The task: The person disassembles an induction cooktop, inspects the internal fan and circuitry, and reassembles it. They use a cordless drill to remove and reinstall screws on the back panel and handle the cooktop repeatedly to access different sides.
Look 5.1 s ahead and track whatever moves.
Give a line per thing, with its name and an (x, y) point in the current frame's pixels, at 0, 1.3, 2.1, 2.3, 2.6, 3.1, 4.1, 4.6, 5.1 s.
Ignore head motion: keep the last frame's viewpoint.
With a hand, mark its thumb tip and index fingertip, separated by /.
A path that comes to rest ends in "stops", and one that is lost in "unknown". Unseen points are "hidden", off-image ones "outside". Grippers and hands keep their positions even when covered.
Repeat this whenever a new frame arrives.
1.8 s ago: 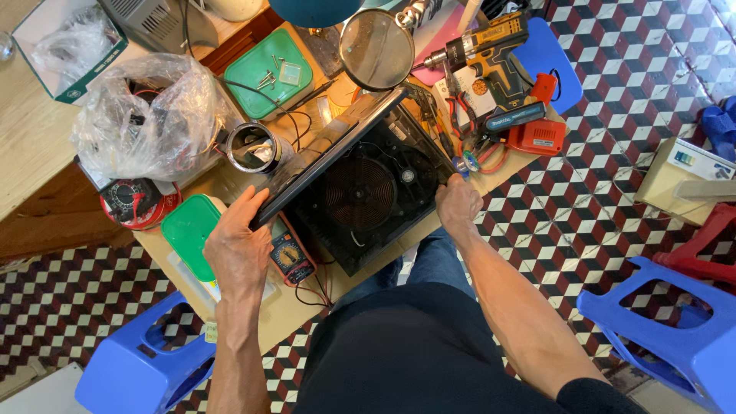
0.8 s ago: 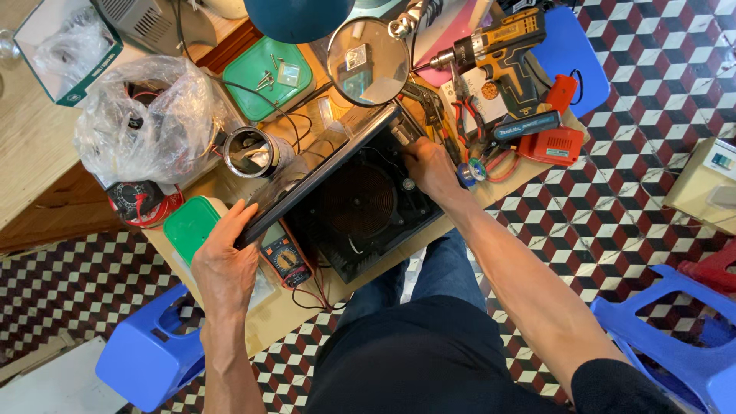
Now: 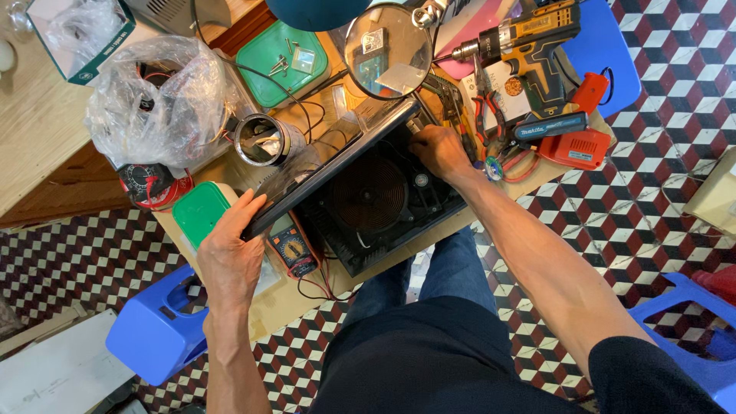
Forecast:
black induction cooktop: (361, 191) (366, 194) (364, 193) (365, 193) (364, 198) (362, 196) (361, 184) (378, 191) (386, 184)
left hand: (261, 225)/(257, 195) (263, 228)/(261, 200) (260, 231)/(258, 199) (261, 227)/(258, 199) (261, 230)/(261, 200) (264, 231)/(264, 201) (299, 262)/(301, 222) (376, 269)/(319, 241) (328, 229)/(323, 236)
right hand: (412, 146)/(411, 141) (448, 198)/(442, 182) (445, 192)/(437, 166) (444, 195)/(438, 195) (471, 193)/(468, 186) (491, 188)/(477, 184) (454, 157)/(439, 156) (444, 153)/(456, 166) (459, 154)/(476, 163)

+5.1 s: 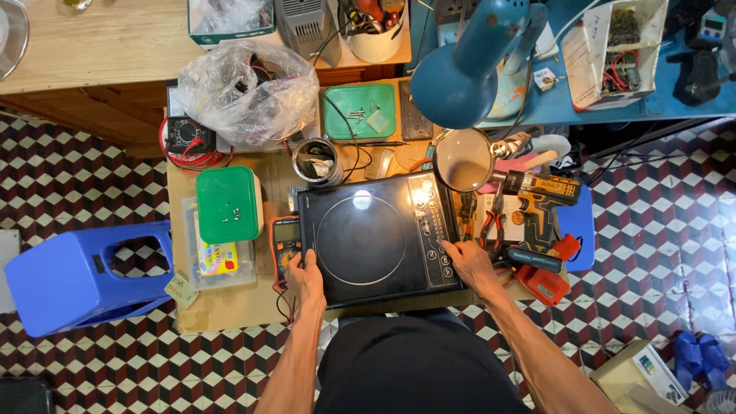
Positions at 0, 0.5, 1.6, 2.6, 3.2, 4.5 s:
black induction cooktop: (377, 238) (381, 245) (393, 248) (372, 253) (387, 247) (396, 277)
left hand: (311, 251)/(301, 254) (318, 259)/(309, 259) (322, 262)/(309, 256) (220, 216)/(218, 216) (330, 256)/(312, 251) (320, 283)/(323, 271)
right hand: (447, 245)/(455, 258) (451, 248)/(462, 261) (471, 252)/(468, 251) (374, 259)/(381, 234) (450, 235)/(457, 237) (467, 255)/(463, 242)

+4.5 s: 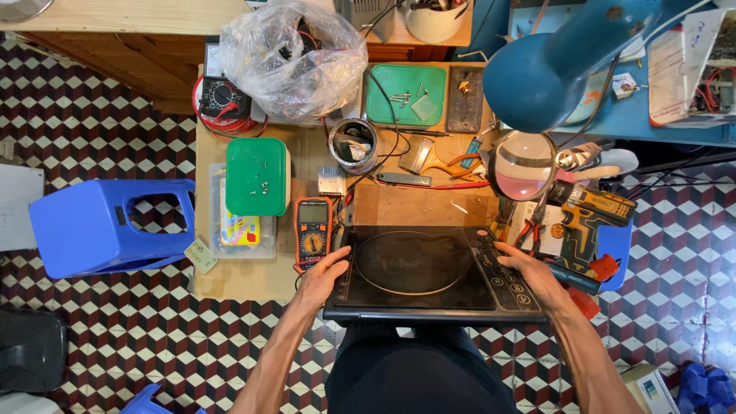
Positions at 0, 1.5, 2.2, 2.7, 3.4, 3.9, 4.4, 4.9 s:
black induction cooktop: (425, 271) (436, 227) (420, 238) (400, 251) (415, 256) (420, 243) stops
left hand: (343, 265)/(345, 251) (326, 223)/(324, 181) (324, 218)/(324, 174) (320, 265)/(311, 234) (343, 267)/(331, 254) (357, 266)/(341, 248) (359, 269)/(340, 253) (357, 263)/(349, 252)
right hand: (501, 259)/(496, 243) (538, 225)/(520, 225) (511, 237)/(493, 226) (482, 252)/(477, 236) (492, 263)/(480, 250) (491, 254)/(487, 241) (492, 252)/(494, 241) (491, 250)/(496, 245)

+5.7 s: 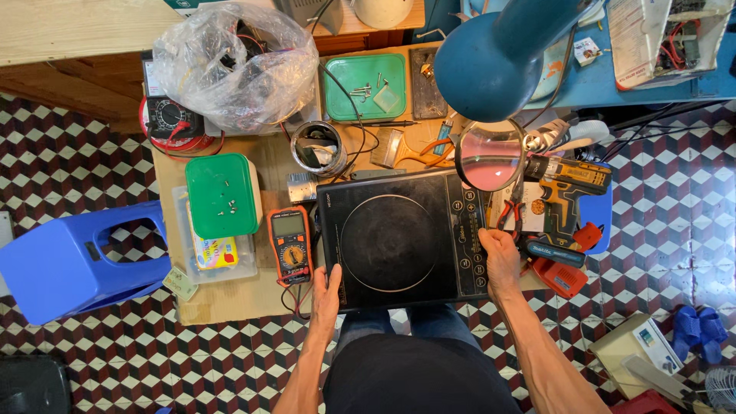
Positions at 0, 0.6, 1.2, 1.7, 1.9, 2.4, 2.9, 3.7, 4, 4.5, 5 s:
black induction cooktop: (403, 240) (396, 246) (365, 208) (376, 202) (397, 185) (395, 194) (384, 186) (388, 258) (422, 265) (427, 292) (411, 283)
left hand: (335, 269)/(336, 269) (311, 279)/(319, 270) (392, 283)/(361, 251) (465, 294)/(422, 254) (503, 273)/(456, 256) (517, 185)/(454, 182) (498, 208)/(439, 192) (289, 298)/(305, 280) (331, 306)/(335, 289) (353, 332)/(360, 341) (346, 317)/(342, 326)
right hand: (485, 232)/(483, 231) (481, 234)/(476, 233) (412, 238)/(394, 236) (404, 229)/(390, 236) (401, 235)/(388, 243) (404, 251)/(392, 262) (398, 248)/(386, 260) (473, 248)/(468, 256) (514, 250)/(518, 255) (514, 277)/(517, 285) (492, 280)/(495, 288)

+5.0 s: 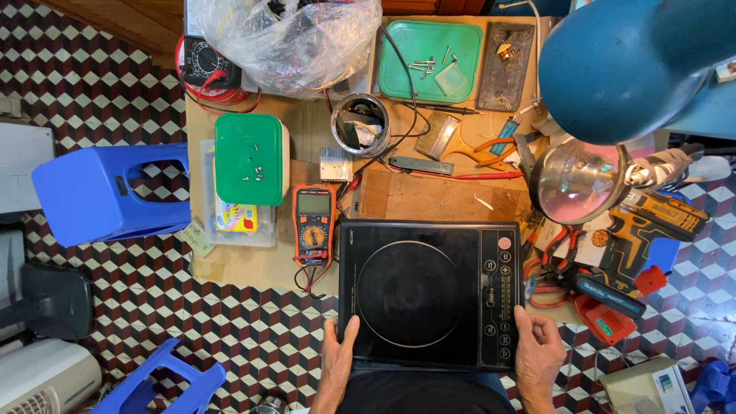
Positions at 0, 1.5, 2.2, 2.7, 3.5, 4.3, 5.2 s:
black induction cooktop: (428, 294) (430, 291) (417, 291) (422, 279) (427, 274) (443, 245) (447, 251)
left hand: (352, 318)/(345, 321) (372, 312)/(361, 304) (363, 304)/(356, 285) (367, 292)/(353, 286) (376, 285)/(340, 268) (375, 242)/(355, 231) (367, 238)/(360, 233)
right hand: (520, 312)/(520, 320) (380, 215)/(379, 202) (393, 199)/(391, 194) (253, 180)/(257, 174) (509, 277)/(509, 272) (529, 254)/(533, 245) (529, 262)/(534, 255)

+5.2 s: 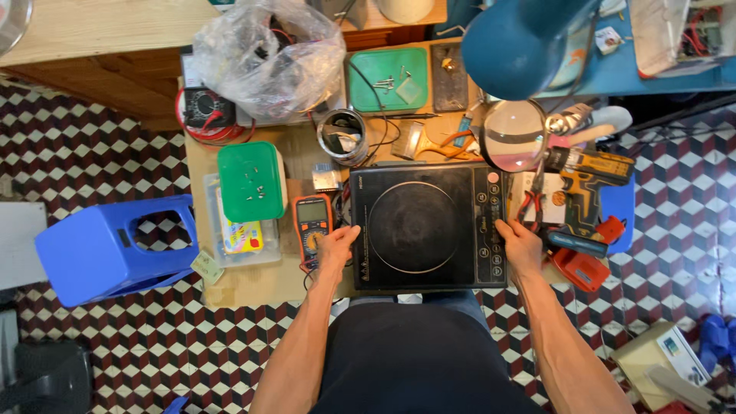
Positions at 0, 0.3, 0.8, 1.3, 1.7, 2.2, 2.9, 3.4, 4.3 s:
black induction cooktop: (428, 228) (426, 227) (425, 229) (426, 253) (427, 258) (427, 254) (378, 247) (400, 241) (423, 221)
left hand: (355, 229)/(349, 229) (360, 234)/(350, 229) (365, 221)/(349, 221) (339, 246)/(337, 240) (339, 248)/(349, 233) (339, 263)/(344, 235) (306, 251)/(308, 256) (338, 240)/(334, 245) (357, 224)/(342, 218)
right hand: (497, 222)/(502, 218) (501, 224)/(501, 221) (503, 216)/(488, 219) (512, 234)/(497, 240) (507, 239)/(502, 228) (510, 269)/(509, 228) (459, 255)/(461, 236) (464, 231)/(470, 220) (478, 219)/(494, 206)

